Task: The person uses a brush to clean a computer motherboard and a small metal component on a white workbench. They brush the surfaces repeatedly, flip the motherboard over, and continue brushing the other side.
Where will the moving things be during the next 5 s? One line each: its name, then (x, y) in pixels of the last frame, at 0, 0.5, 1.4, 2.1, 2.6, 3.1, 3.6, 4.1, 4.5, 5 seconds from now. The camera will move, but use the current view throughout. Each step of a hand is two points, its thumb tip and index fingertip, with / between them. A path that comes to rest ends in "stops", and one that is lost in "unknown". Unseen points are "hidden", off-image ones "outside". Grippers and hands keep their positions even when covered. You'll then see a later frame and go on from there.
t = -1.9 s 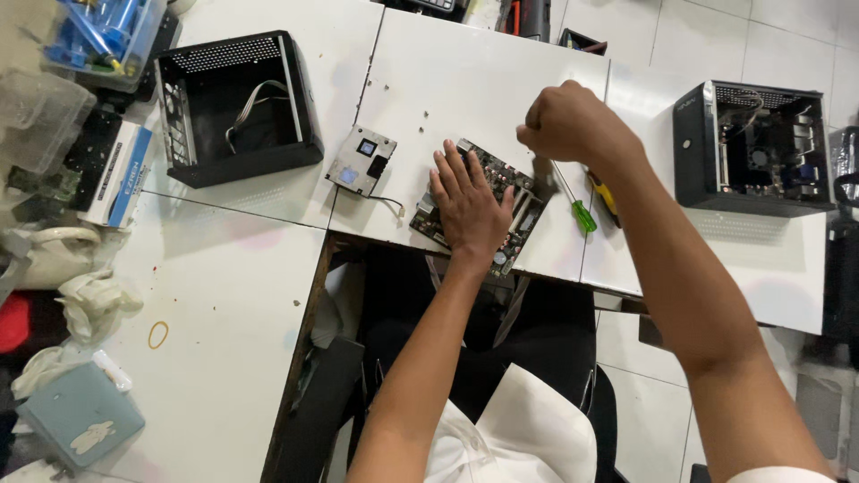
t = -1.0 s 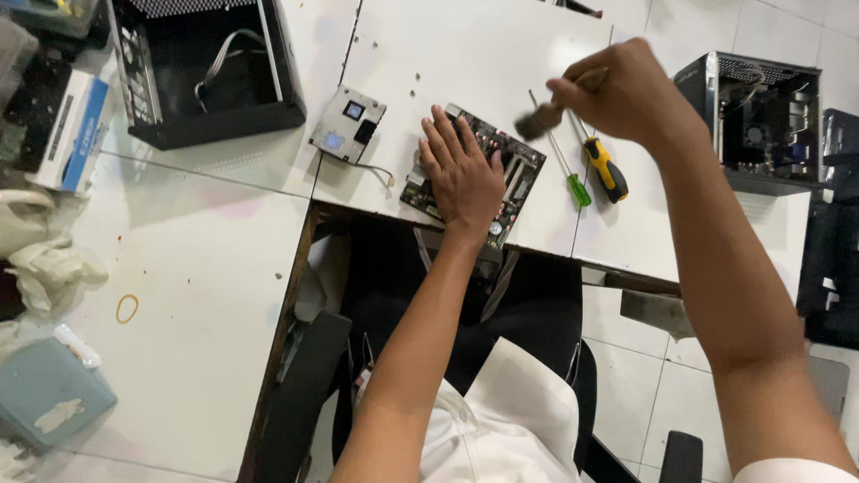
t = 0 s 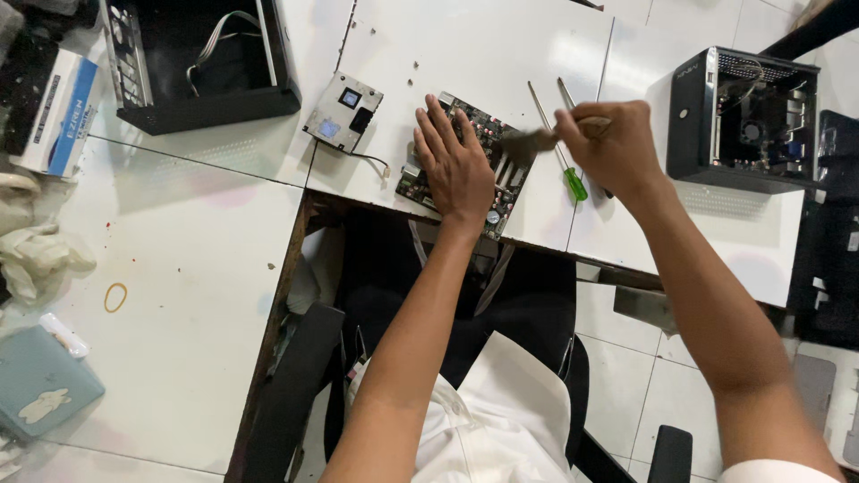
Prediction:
wooden-handled paintbrush: (548, 137) (557, 145) (540, 124) (532, 89) (529, 104) (536, 125) (535, 130) (569, 135) (568, 151) (560, 160)
right hand: (550, 117)/(555, 130) (566, 147)/(569, 140) (545, 120)/(548, 117) (540, 82)/(538, 80) (532, 88)/(538, 90) (543, 120)/(543, 118) (540, 126)/(542, 124) (574, 133)/(579, 129) (573, 150)/(574, 147) (560, 160)/(566, 155)

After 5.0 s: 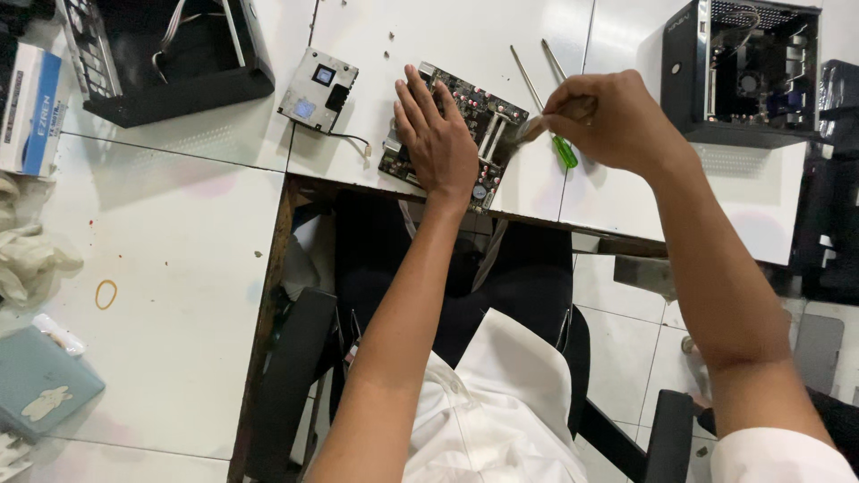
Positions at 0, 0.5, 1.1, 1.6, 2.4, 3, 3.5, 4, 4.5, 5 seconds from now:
wooden-handled paintbrush: (544, 125) (547, 127) (502, 131) (503, 142) (492, 134) (475, 131) (479, 127) (470, 121) (468, 144) (469, 135)
left hand: (447, 116)/(436, 81) (459, 119)/(458, 83) (435, 131)/(471, 108) (420, 121)/(463, 88) (421, 119)/(464, 88) (429, 119)/(461, 86) (424, 116)/(459, 83) (424, 110)/(451, 66) (425, 113)/(448, 83) (424, 109)/(447, 80)
right hand: (544, 124)/(550, 119) (550, 132)/(551, 128) (502, 148)/(498, 142) (503, 148)/(500, 139) (491, 145)/(487, 139) (475, 139)/(472, 135) (475, 135)/(476, 131) (468, 127)/(466, 120) (466, 153)/(463, 148) (464, 138)/(470, 133)

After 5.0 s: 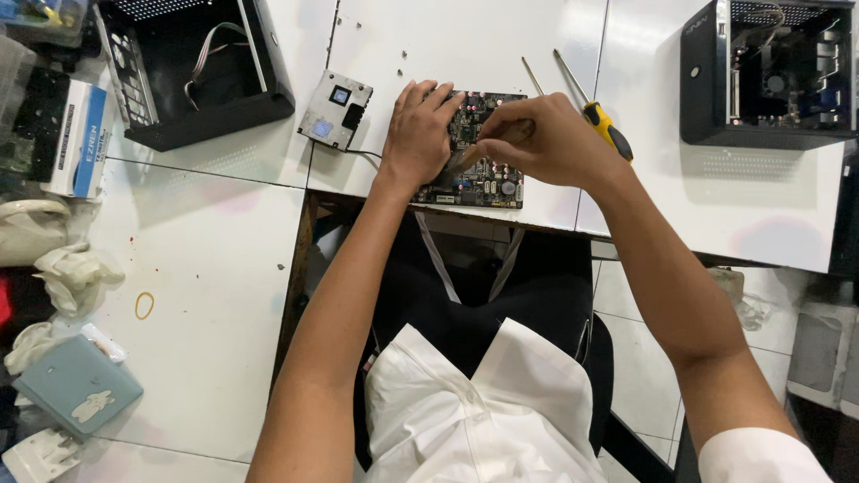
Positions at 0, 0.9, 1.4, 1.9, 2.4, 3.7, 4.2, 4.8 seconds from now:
wooden-handled paintbrush: (481, 148) (512, 94) (500, 120) (490, 166) (496, 137) (527, 91) (520, 129) (526, 113)
left hand: (438, 122)/(461, 93) (460, 108)/(445, 65) (461, 106)/(442, 65) (462, 108)/(442, 66) (461, 106)/(443, 67) (477, 155)/(452, 72) (461, 155)/(453, 74) (478, 160)/(451, 72)
right hand: (475, 151)/(481, 145) (514, 107)/(514, 92) (501, 132)/(496, 116) (492, 172)/(486, 164) (496, 140)/(495, 137) (528, 92)/(534, 87) (531, 129)/(527, 125) (533, 110)/(532, 104)

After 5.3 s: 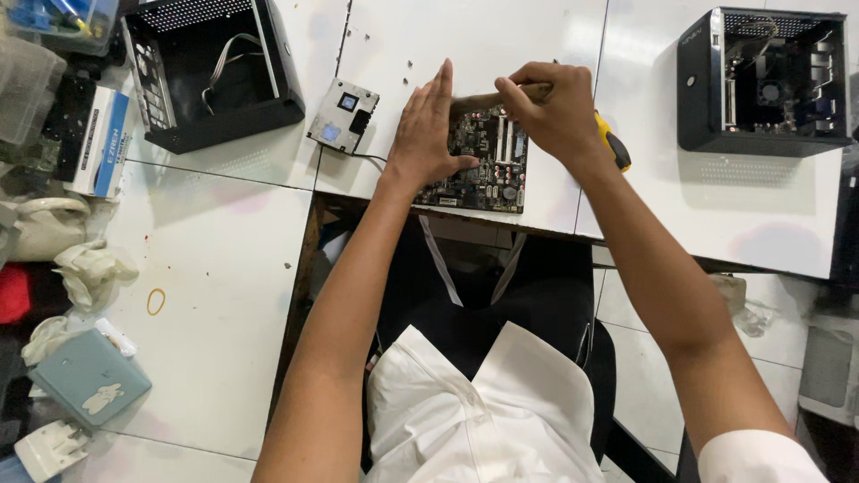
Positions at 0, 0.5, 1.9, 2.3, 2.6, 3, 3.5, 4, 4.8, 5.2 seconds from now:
dark computer motherboard: (470, 156) (471, 156) (473, 157) (473, 156) (473, 157) (475, 155) (462, 150) (453, 151) stops
wooden-handled paintbrush: (499, 98) (507, 74) (488, 100) (505, 98) (545, 74) (613, 97) (579, 129) (569, 109) (516, 132) (519, 112)
left hand: (485, 167)/(447, 63) (483, 164)/(447, 66) (487, 167)/(443, 64) (484, 165)/(444, 67) (483, 166)/(451, 64) (473, 164)/(420, 66) (501, 158)/(445, 93) (481, 192)/(483, 86) stops
right hand: (497, 80)/(501, 95) (511, 49)/(509, 67) (497, 60)/(495, 79) (515, 58)/(516, 81) (555, 44)/(555, 63) (635, 79)/(629, 92) (589, 116)/(583, 120) (580, 102)/(575, 104) (517, 112)/(515, 119) (518, 104)/(518, 108)

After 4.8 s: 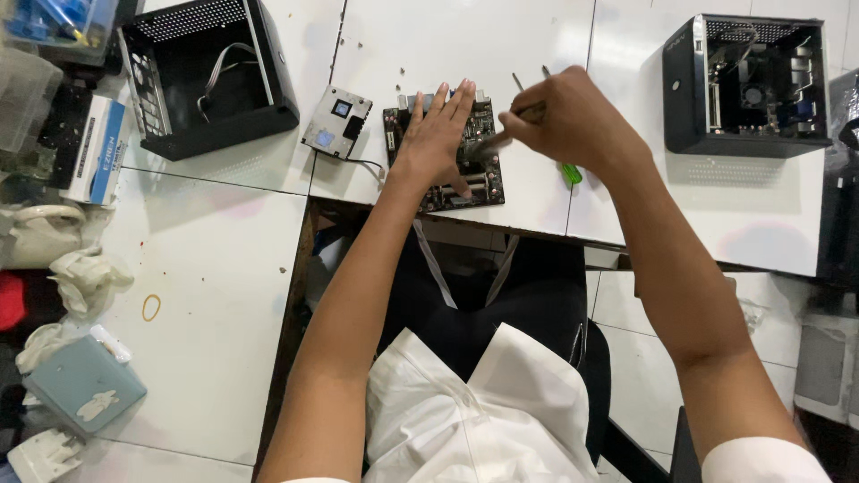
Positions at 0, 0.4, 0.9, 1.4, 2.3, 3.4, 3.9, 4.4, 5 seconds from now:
dark computer motherboard: (443, 156) (444, 155) (445, 155) (445, 157) (449, 147) (453, 145) (450, 147) (459, 148) (462, 145)
wooden-handled paintbrush: (505, 136) (507, 116) (497, 122) (500, 166) (496, 140) (513, 155) (499, 193) (508, 208) (532, 152)
left hand: (469, 198)/(471, 85) (469, 198)/(471, 85) (471, 197)/(471, 85) (467, 202)/(478, 89) (466, 195)/(490, 85) (474, 191)/(487, 87) (463, 187)/(486, 87) (481, 177)/(482, 81) (493, 158)/(469, 89)
right hand: (505, 116)/(504, 123) (506, 108)/(506, 112) (494, 119)/(511, 146) (502, 159)/(514, 172) (497, 151)/(504, 152) (503, 159)/(516, 157) (488, 201)/(494, 197) (490, 207)/(499, 215) (526, 131)/(536, 147)

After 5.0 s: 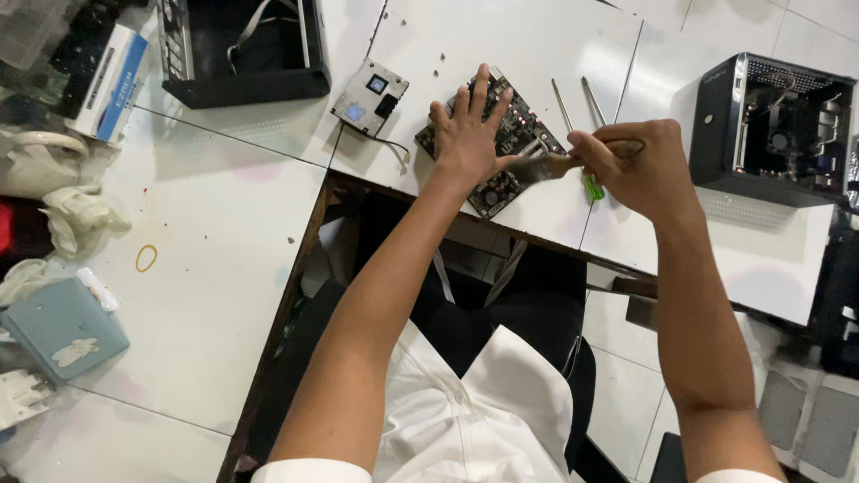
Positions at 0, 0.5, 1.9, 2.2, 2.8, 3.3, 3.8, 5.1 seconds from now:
dark computer motherboard: (491, 142) (489, 143) (486, 145) (485, 146) (476, 152) stops
wooden-handled paintbrush: (570, 160) (576, 143) (543, 134) (553, 125) (552, 118) (537, 127) (567, 91) (568, 83)
left hand: (520, 160)/(509, 86) (520, 159)/(511, 94) (495, 179)/(505, 95) (502, 184)/(506, 102) (480, 198)/(520, 89) (478, 196)/(523, 88) (478, 191)/(525, 91) (476, 187)/(485, 63)
right hand: (570, 137)/(575, 156) (577, 123)/(587, 135) (557, 126)/(551, 128) (560, 121)/(562, 115) (548, 108)/(553, 116) (533, 121)/(538, 129) (563, 83)/(566, 87) (575, 56)/(573, 81)

